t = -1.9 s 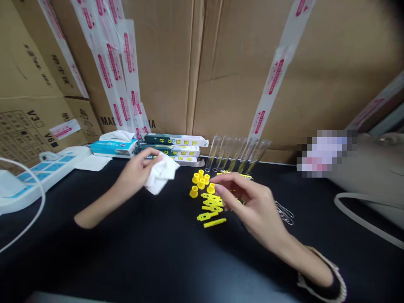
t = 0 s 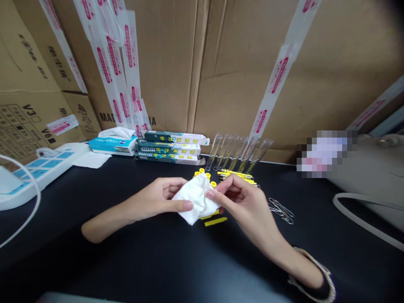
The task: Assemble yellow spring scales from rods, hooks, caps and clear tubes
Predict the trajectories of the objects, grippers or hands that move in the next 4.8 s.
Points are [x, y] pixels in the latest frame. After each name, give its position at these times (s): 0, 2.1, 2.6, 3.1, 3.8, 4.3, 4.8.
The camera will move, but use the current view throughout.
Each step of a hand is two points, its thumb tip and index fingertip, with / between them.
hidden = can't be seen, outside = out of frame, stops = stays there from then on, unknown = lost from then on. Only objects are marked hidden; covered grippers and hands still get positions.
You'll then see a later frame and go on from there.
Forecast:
white tissue: [196, 199] [95, 159] stops
left hand: [197, 212]/[199, 194] [199, 217]/[199, 219] [206, 225]/[198, 212] [200, 216]/[191, 219] [200, 204]/[175, 211] [187, 171]/[166, 189] [188, 173]/[167, 187]
right hand: [206, 193]/[217, 198] [264, 208]/[264, 199] [217, 239]/[227, 247] [217, 225]/[224, 235] [232, 221]/[246, 245] [285, 167]/[282, 188] [265, 177]/[266, 199]

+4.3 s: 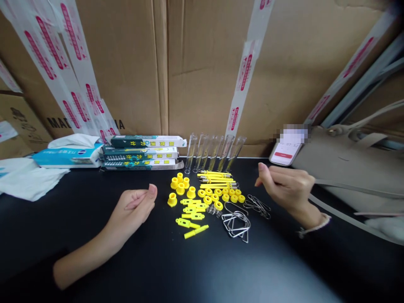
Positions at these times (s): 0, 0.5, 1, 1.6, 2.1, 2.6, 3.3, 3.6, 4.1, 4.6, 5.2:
yellow rod with spring: [217, 186] [217, 186] [217, 186] [217, 186] [220, 179] [192, 216] [151, 176] [154, 177] [160, 186] [159, 191] [164, 193]
yellow ring cap: [218, 205] [218, 205] [218, 205] [218, 205] [218, 205] [218, 205] [218, 205] [218, 205] [216, 195] [179, 212] [178, 218]
left hand: [158, 183]/[135, 207] [161, 184]/[137, 204] [164, 196]/[137, 206] [164, 199]/[138, 208] [164, 195]/[142, 206] [177, 224]/[180, 216] [155, 184]/[157, 190] [159, 185]/[161, 192] [170, 195]/[171, 198] [173, 201]/[175, 203] [175, 205]/[178, 211]
right hand: [258, 166]/[258, 186] [241, 178]/[245, 200] [238, 178]/[241, 193] [236, 183]/[231, 183] [237, 180]/[234, 177] [216, 215]/[210, 212] [225, 204]/[221, 201] [220, 209]/[219, 204] [219, 199]/[216, 192] [172, 220]/[169, 210] [173, 225]/[173, 218]

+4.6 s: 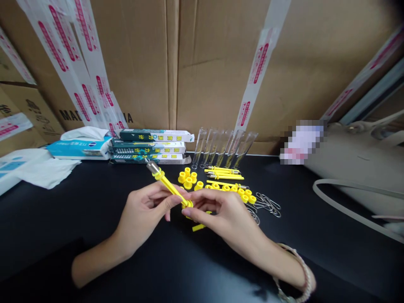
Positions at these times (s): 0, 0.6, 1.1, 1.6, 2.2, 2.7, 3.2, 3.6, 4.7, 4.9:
yellow rod with spring: [168, 184] [173, 187] [176, 190] [177, 195] [175, 197] [173, 191] [173, 191] [175, 190] [180, 196] [181, 196]
yellow ring cap: [188, 205] [188, 211] [187, 203] [172, 188] [173, 181] [171, 177] [171, 177] [171, 176] [174, 180] [175, 180]
metal wire hook: hidden hidden hidden hidden hidden hidden [265, 197] [246, 181] [211, 209] [197, 212]
left hand: [183, 194]/[184, 196] [185, 199]/[187, 204] [190, 210]/[198, 202] [186, 192]/[183, 189] [180, 186]/[182, 205] [179, 185]/[182, 193] [179, 185]/[183, 193] [181, 185]/[185, 189] [187, 189]/[188, 196] [188, 190]/[189, 197]
right hand: [182, 212]/[178, 203] [183, 217]/[183, 210] [186, 211]/[193, 197] [186, 214]/[183, 200] [198, 208]/[191, 202] [260, 194]/[259, 193] [262, 194]/[270, 196] [245, 172]/[238, 168] [209, 209]/[210, 210] [201, 215]/[200, 213]

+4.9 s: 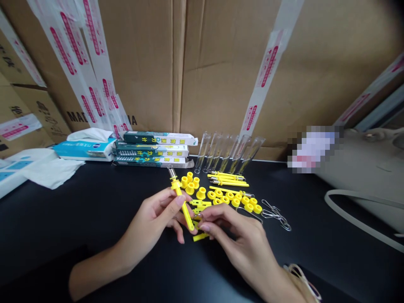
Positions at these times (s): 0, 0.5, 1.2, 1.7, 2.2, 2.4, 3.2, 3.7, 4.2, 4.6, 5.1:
yellow rod with spring: [182, 202] [181, 199] [180, 202] [182, 205] [186, 208] [185, 208] [187, 204] [190, 207] [186, 201] [190, 210] [191, 215]
yellow ring cap: [176, 184] [175, 182] [173, 183] [179, 186] [185, 190] [184, 189] [185, 188] [190, 190] [185, 187] [190, 193] [191, 195]
metal wire hook: [199, 220] [194, 221] [194, 227] [191, 228] [188, 236] [187, 235] [190, 231] [190, 237] [190, 230] [187, 241] [185, 247]
left hand: [190, 197]/[190, 203] [187, 193]/[188, 199] [187, 196]/[186, 202] [195, 201]/[183, 209] [197, 205]/[186, 213] [197, 204]/[189, 212] [203, 218]/[191, 208] [208, 227]/[199, 216] [200, 213]/[191, 207] [205, 224]/[196, 212] [205, 225]/[197, 218]
right hand: [203, 223]/[201, 221] [203, 229]/[197, 227] [203, 230]/[194, 232] [207, 239]/[193, 229] [202, 240]/[205, 245] [200, 237]/[208, 247] [203, 234]/[208, 242] [203, 243]/[210, 251] [203, 232]/[208, 243] [201, 242]/[209, 253] [201, 250]/[208, 259]

